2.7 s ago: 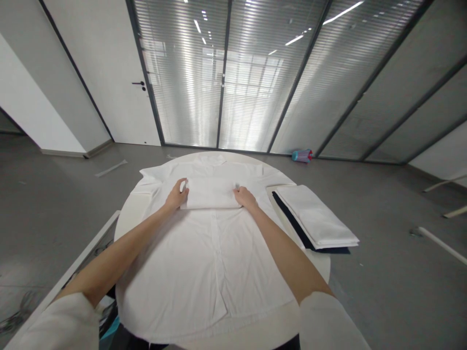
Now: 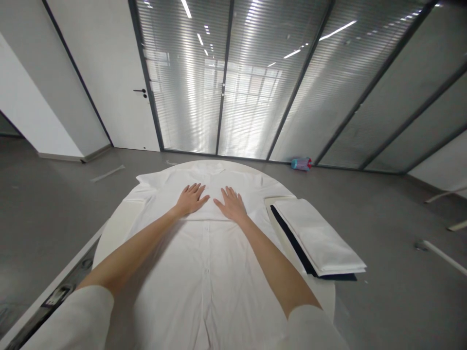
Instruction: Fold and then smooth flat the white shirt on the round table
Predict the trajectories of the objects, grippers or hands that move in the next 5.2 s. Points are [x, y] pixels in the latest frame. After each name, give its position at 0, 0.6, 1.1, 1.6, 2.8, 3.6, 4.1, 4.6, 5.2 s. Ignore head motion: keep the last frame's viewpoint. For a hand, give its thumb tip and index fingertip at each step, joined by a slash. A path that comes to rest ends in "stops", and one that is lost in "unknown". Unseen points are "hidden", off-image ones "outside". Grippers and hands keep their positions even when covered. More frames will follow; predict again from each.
folded white garment: [209, 204] [210, 205] [210, 204] [257, 184] [321, 240] [322, 230] stops
white short-sleeved button shirt: [207, 248] [207, 248] [207, 248] [207, 248] [207, 248] [207, 248] [207, 238] [199, 228] [200, 227]
left hand: [208, 197]/[205, 186] [191, 190]/[185, 189] [188, 205]/[188, 183] [223, 165]/[223, 165] [316, 205]/[317, 204] [243, 209]/[243, 203] [177, 196]/[173, 187] [170, 190]/[167, 183] [182, 215]/[182, 210]
right hand: [215, 200]/[222, 189] [230, 193]/[235, 195] [229, 194]/[235, 193] [292, 186]/[299, 183] [313, 213]/[315, 204] [306, 207]/[308, 198] [233, 199]/[238, 192] [229, 194]/[235, 188] [236, 206]/[239, 199]

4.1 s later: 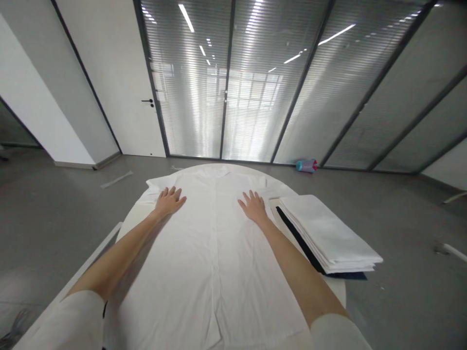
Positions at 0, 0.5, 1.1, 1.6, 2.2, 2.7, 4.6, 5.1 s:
white short-sleeved button shirt: [215, 238] [206, 229] [207, 228] [206, 227] [205, 235] [206, 232] stops
left hand: [185, 198]/[181, 189] [178, 192]/[175, 186] [190, 215]/[190, 211] [198, 319]/[203, 298] outside/[210, 330] [97, 302]/[90, 291] [214, 211]/[216, 202] [211, 207]/[212, 199]
right hand: [239, 201]/[243, 193] [235, 195]/[240, 190] [242, 207]/[245, 200] [210, 329]/[210, 306] [210, 318]/[208, 318] [301, 283]/[303, 277] [250, 196]/[248, 193] [264, 181]/[268, 183]

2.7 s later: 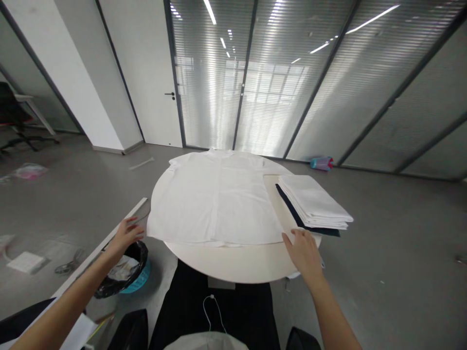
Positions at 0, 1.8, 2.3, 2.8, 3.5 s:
left hand: [146, 224]/[140, 219] [224, 182]/[226, 177] [222, 181]/[223, 175] [222, 180]/[223, 175] [209, 160]/[221, 154]
right hand: [286, 232]/[289, 230] [254, 173]/[253, 172] [269, 164]/[272, 167] unknown

